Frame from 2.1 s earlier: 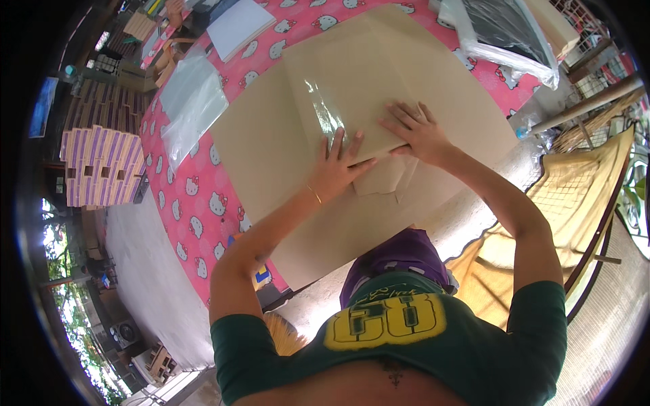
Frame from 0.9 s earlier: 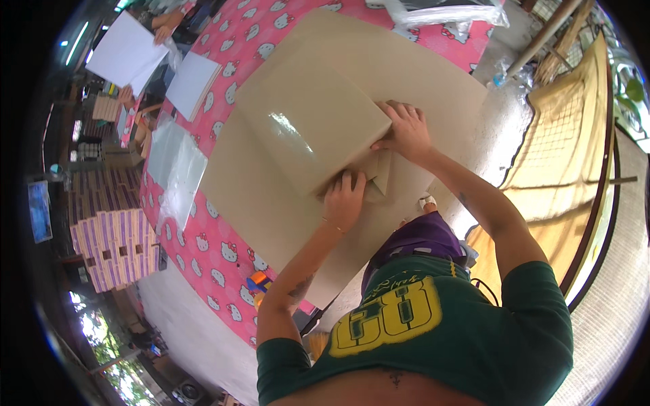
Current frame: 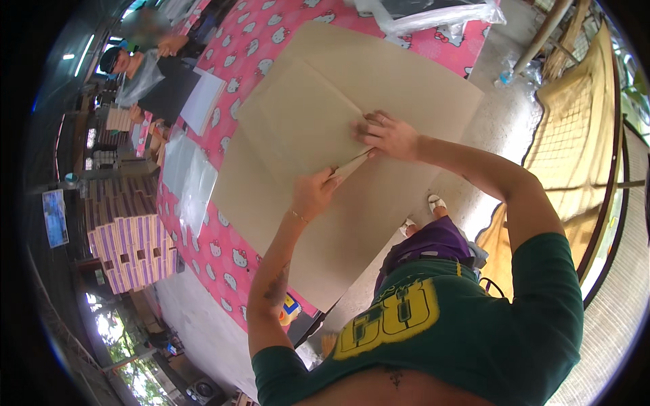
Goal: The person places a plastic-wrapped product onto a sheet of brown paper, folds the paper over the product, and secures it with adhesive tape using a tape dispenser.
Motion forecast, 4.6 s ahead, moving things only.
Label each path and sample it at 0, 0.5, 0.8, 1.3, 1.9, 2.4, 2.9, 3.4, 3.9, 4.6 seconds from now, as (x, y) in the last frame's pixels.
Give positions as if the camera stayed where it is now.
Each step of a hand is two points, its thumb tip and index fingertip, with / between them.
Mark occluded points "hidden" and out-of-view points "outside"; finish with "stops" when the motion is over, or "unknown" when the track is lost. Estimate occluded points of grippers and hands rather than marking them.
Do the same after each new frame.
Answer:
orange and blue tape dispenser: (287, 309) (287, 309) (287, 309) (287, 309) (287, 309) (272, 279) (341, 142) (273, 206) (236, 211) (246, 261)
left hand: (339, 178)/(335, 173) (340, 174)/(329, 176) (337, 172)/(323, 176) (336, 165)/(325, 167) (290, 204)/(271, 203) (275, 277)/(255, 270) (353, 124)/(349, 111) (280, 202)/(283, 184) (241, 219)/(231, 207) (303, 185)/(282, 183)
right hand: (370, 157)/(357, 134) (361, 166)/(350, 143) (347, 163)/(350, 142) (344, 154)/(354, 137) (350, 157)/(365, 123) (348, 156)/(372, 117) (345, 157)/(377, 118) (348, 156)/(364, 120) (342, 158)/(354, 121) (351, 158)/(363, 119)

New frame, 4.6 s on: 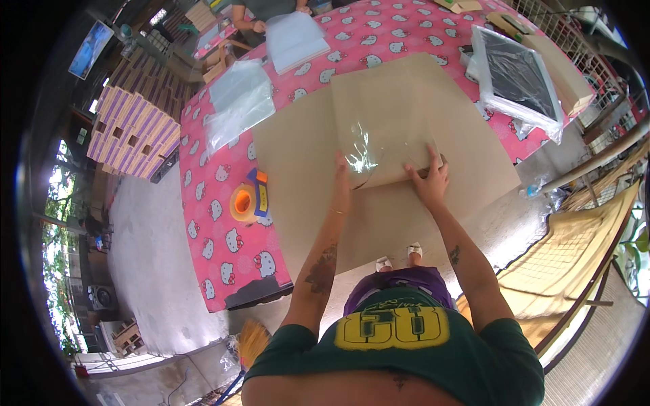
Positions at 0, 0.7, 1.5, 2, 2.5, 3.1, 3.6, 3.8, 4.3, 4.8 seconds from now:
brown paper-wrapped taped package: (386, 127) (385, 125) (418, 137) (388, 140) (376, 135) (462, 91) (562, 59) stops
left hand: (351, 166)/(332, 154) (368, 165)/(351, 149) (358, 191)/(317, 170) (344, 191)/(330, 181) (382, 201)/(374, 194) (441, 147)/(437, 134) (560, 70)/(549, 68) (562, 65)/(557, 69) (563, 67)/(557, 76) (519, 63)/(505, 48)
right hand: (406, 168)/(430, 146) (410, 161)/(420, 135) (491, 132)/(488, 106) (462, 138)/(453, 106) (446, 163)/(437, 144) (520, 115)/(506, 115) (587, 71)/(581, 76) (585, 71)/(582, 79) (579, 69)/(581, 71) (552, 60)/(548, 54)

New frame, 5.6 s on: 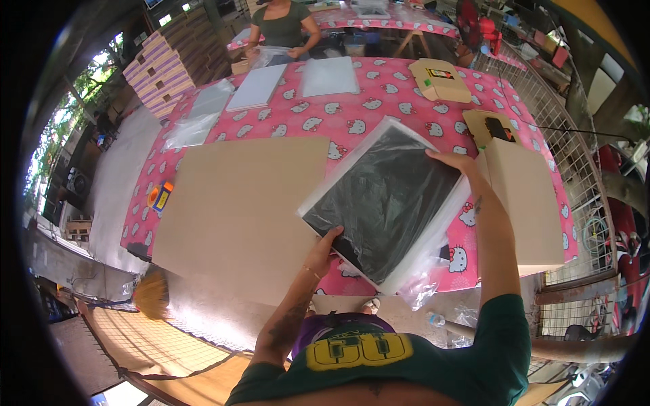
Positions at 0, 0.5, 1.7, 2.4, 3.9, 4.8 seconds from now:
stack of plastic-wrapped black boards: (384, 201) (312, 132) (221, 213) (209, 215) (224, 212) (182, 194)
left hand: (338, 228)/(343, 233) (230, 195)/(233, 180) (185, 237)/(186, 222) (140, 185)/(139, 155) (188, 219)/(188, 187) (178, 232)/(175, 212)
right hand: (426, 149)/(432, 154) (386, 84)/(400, 86) (208, 226)/(217, 168) (217, 225)/(213, 183) (326, 225)/(360, 194) (137, 212)/(134, 166)

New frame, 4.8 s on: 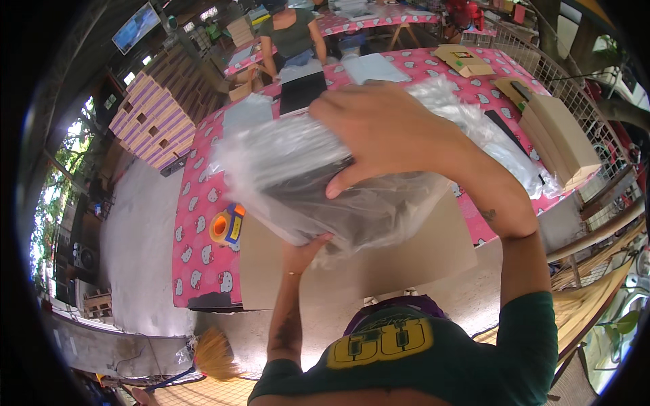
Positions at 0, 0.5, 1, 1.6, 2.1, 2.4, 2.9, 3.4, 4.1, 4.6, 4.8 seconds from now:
stack of plastic-wrapped black boards: (330, 183) (268, 203) (282, 193) (343, 180) (336, 183) (329, 177) (313, 197) (313, 196) (309, 196) stops
left hand: (334, 234)/(314, 213) (336, 237)/(329, 222) (323, 231)/(315, 219) (329, 237)/(317, 229) (320, 246)/(318, 243) (325, 239)/(322, 235) (304, 222)/(304, 240) (301, 226)/(306, 240) (299, 229)/(303, 238) (276, 225)/(270, 223) (237, 240)/(231, 219)
right hand: (345, 189)/(334, 117) (337, 201)/(311, 137) (380, 176)/(378, 100) (397, 211)/(404, 192) (397, 223)/(398, 214) (402, 222)/(404, 211) (375, 198)/(385, 211) (374, 206)/(378, 217) (378, 209)/(381, 216) (402, 195)/(407, 196) (443, 197)/(461, 181)

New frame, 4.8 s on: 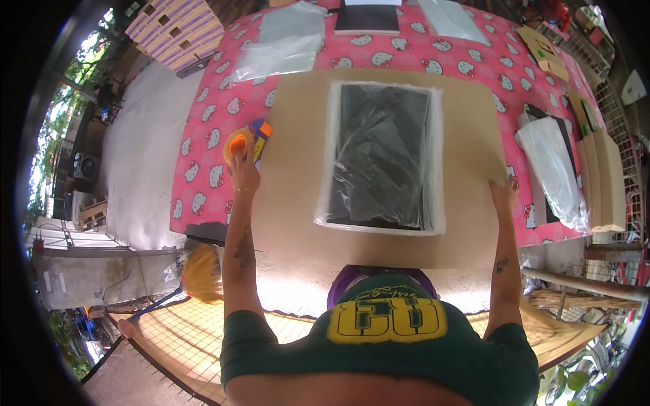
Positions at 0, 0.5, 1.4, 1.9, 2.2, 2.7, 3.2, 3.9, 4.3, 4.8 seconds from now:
orange and blue tape dispenser: (247, 143) (229, 143) stops
large brown paper sheet: (382, 167) (388, 165) (388, 176) (400, 178) (391, 168) (386, 166) (394, 165) (398, 172) (393, 175) (392, 173)
left hand: (252, 165)/(250, 140) (270, 173)/(254, 164) (254, 189)/(254, 189) (339, 186)/(334, 185) (393, 193)/(382, 192) (333, 143)/(342, 148) (362, 125)/(362, 121) (389, 145)/(380, 114) (406, 176)/(398, 146) (407, 166)/(395, 154)
right hand: (489, 180)/(512, 172) (504, 185)/(508, 184) (509, 179)/(510, 171) (395, 182)/(395, 155) (402, 161)/(404, 137) (437, 153)/(437, 142) (436, 181)/(446, 176) (412, 183)/(423, 160) (417, 173)/(415, 160) (407, 171)/(404, 151)

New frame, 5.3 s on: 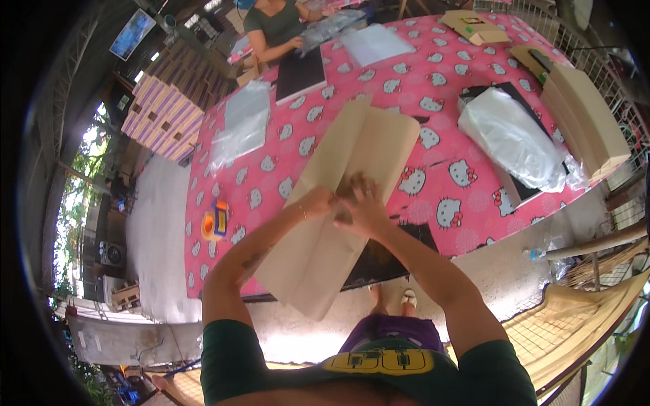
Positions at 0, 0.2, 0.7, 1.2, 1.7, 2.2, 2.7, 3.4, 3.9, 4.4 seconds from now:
orange and blue tape dispenser: (214, 221) (214, 221) (214, 221) (214, 221) (214, 221) (214, 221) (214, 221) (249, 180) (323, 186) (324, 212)
large brown paper sheet: (338, 203) (339, 201) (338, 202) (338, 204) (338, 210) (329, 207) (332, 217) (332, 204) (339, 204) (333, 209)
left hand: (341, 198)/(328, 203) (341, 200)/(327, 205) (344, 203)/(333, 214) (340, 201)/(329, 211) (346, 214)/(344, 208) (333, 264)/(311, 242) (222, 263)/(211, 259) (245, 186)/(239, 168) (313, 189)/(310, 172) (318, 211)/(316, 193)
right hand: (338, 222)/(339, 195) (340, 223)/(341, 197) (342, 225)/(348, 192) (339, 233)/(347, 197) (342, 227)/(348, 195) (357, 215)/(350, 193) (363, 214)/(355, 194) (358, 217)/(353, 200) (359, 204)/(354, 197) (344, 174)/(344, 182)

